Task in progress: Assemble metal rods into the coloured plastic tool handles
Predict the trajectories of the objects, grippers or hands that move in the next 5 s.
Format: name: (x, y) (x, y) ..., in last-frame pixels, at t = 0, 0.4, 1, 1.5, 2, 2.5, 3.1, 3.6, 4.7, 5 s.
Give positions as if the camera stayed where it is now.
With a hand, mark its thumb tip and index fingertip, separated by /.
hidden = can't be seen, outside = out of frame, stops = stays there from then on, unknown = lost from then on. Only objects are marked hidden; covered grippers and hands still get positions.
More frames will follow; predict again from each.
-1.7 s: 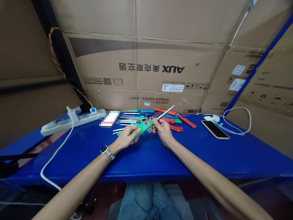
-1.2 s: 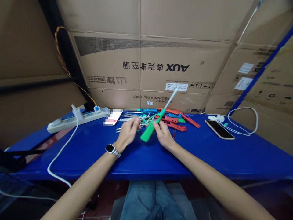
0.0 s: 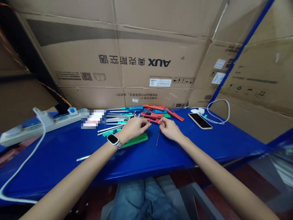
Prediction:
green plastic handle with metal rod: (126, 144) (126, 144) (126, 144) (126, 144) (126, 144) (120, 142) (119, 142) (119, 142) (123, 142) (124, 140)
small clear-handled screwdriver: (159, 134) (159, 135) (135, 123) (131, 120) (136, 117) (142, 117) (141, 116) (139, 117) (140, 120) (140, 120)
left hand: (150, 125)/(145, 130) (161, 132)/(157, 133) (139, 122)/(138, 125) (126, 117)/(126, 125) (133, 129)/(130, 132) (133, 143)/(131, 139) (135, 129)/(134, 133) (135, 129)/(133, 134) (140, 134)/(137, 132) (141, 140)/(138, 136)
right hand: (161, 126)/(158, 125) (157, 128)/(163, 130) (136, 113)/(139, 117) (133, 116)/(137, 117) (137, 113)/(140, 114) (142, 112)/(145, 114) (142, 112)/(145, 114) (140, 113)/(143, 115) (138, 116)/(142, 118) (137, 117)/(142, 119)

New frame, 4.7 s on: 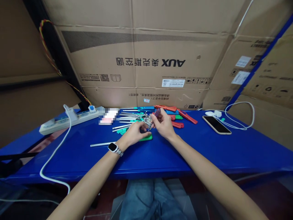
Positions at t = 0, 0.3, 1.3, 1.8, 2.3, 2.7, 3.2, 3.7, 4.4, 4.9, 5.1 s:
small clear-handled screwdriver: (154, 119) (154, 119) (152, 121) (151, 120) (150, 120) (151, 119) (151, 119) (152, 117) (151, 120) (150, 121) (143, 127)
left hand: (151, 133)/(148, 131) (152, 139)/(149, 135) (152, 139)/(148, 136) (148, 116)/(147, 114) (154, 111)/(149, 113) (154, 113)/(151, 115) (154, 113)/(151, 117) (151, 112)/(153, 110) (151, 137)/(146, 136) stops
right hand: (150, 115)/(154, 117) (150, 116)/(154, 119) (147, 119)/(152, 121) (146, 121)/(148, 122) (149, 118)/(148, 119) (151, 121)/(149, 121) (148, 120)/(150, 120) (150, 119)/(151, 120) (151, 114)/(146, 110) (149, 113)/(147, 114) (147, 118)/(146, 120)

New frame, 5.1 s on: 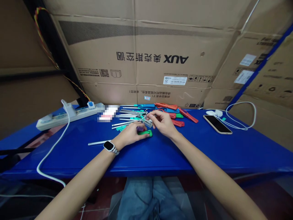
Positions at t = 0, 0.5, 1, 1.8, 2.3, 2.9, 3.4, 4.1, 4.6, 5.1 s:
small clear-handled screwdriver: (143, 125) (148, 162) (155, 144) (150, 138) (151, 117) (149, 120) (150, 118) stops
left hand: (151, 135)/(146, 133) (146, 131)/(145, 131) (147, 129)/(141, 131) (147, 131)/(143, 131) (149, 133)/(145, 133) stops
right hand: (148, 115)/(147, 118) (144, 128)/(145, 126) (157, 131)/(152, 129) (151, 142)/(152, 141) (148, 113)/(152, 110) (150, 116)/(145, 109) (148, 108)/(150, 108) (149, 109)/(150, 113) (149, 108)/(147, 110) (148, 107)/(147, 109)

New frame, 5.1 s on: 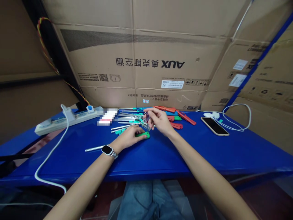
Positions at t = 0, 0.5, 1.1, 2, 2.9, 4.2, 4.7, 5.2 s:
green plastic handle with metal rod: (135, 137) (135, 137) (134, 138) (133, 139) (140, 106) (141, 107) (136, 111) (136, 111)
small clear-handled screwdriver: (147, 121) (149, 121) (150, 120) (165, 144) (163, 140) stops
left hand: (148, 136)/(146, 135) (149, 136)/(145, 135) (148, 138)/(145, 135) (138, 142)/(138, 137) (134, 110)/(140, 105) (140, 110)/(143, 109) (155, 120)/(156, 120) (153, 122)/(153, 123)
right hand: (146, 110)/(146, 113) (145, 111)/(149, 110) (148, 110)/(150, 111) (150, 131)/(155, 134) (148, 107)/(147, 105) (157, 111)/(156, 109) (166, 126)/(166, 122) (165, 126)/(164, 123)

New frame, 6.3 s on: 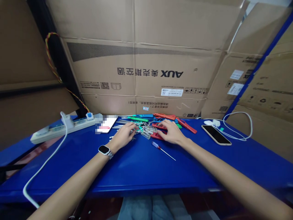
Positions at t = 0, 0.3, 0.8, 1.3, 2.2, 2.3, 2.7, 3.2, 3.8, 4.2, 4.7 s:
orange-red plastic handle half: (160, 136) (163, 140) (163, 140) (163, 140) (162, 138) (162, 138) (152, 137) (136, 143) (141, 136) (133, 130) (139, 151)
dark red plastic handle half: (160, 138) (163, 142) (163, 142) (163, 142) (162, 140) (162, 140) (152, 139) (137, 149) (143, 149) (142, 149) (151, 136)
left hand: (136, 130)/(139, 131) (133, 131)/(136, 133) (133, 130)/(136, 132) (133, 131)/(135, 132) (145, 137)/(146, 138) (146, 137)/(147, 137) (147, 144)/(149, 133) (134, 146)/(135, 142) (139, 141)/(138, 134) (127, 135)/(127, 129) (137, 156)/(135, 151)
right hand: (157, 130)/(157, 128) (146, 123)/(145, 120) (149, 119)/(146, 118) (149, 119)/(146, 117) (163, 142)/(160, 135) (163, 142)/(160, 135) (154, 142)/(150, 134) (140, 152)/(137, 143) (150, 132)/(147, 133) (145, 153)/(145, 144) (154, 139)/(153, 133)

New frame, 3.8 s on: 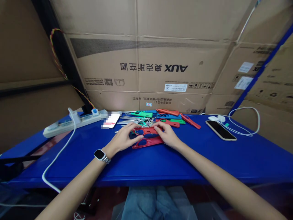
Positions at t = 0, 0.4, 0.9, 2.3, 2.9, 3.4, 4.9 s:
orange-red plastic handle half: (146, 131) (138, 124) (144, 145) stops
dark red plastic handle half: (148, 142) (147, 143) (155, 131) (152, 137) (152, 137) (152, 137) hidden
clear cartridge with wire and metal rod: hidden hidden hidden (147, 123) (144, 123) (147, 124) (149, 135)
left hand: (144, 136)/(143, 129) (132, 130)/(132, 124) (142, 150)/(140, 145) (141, 119)/(145, 115) (139, 117)/(143, 113) (138, 122)/(143, 121) (149, 138)/(149, 136)
right hand: (154, 127)/(151, 128) (150, 147)/(149, 138) (158, 134)/(157, 128) (149, 122)/(149, 120) (142, 131)/(139, 125) (152, 126)/(152, 126) (149, 130)/(149, 132)

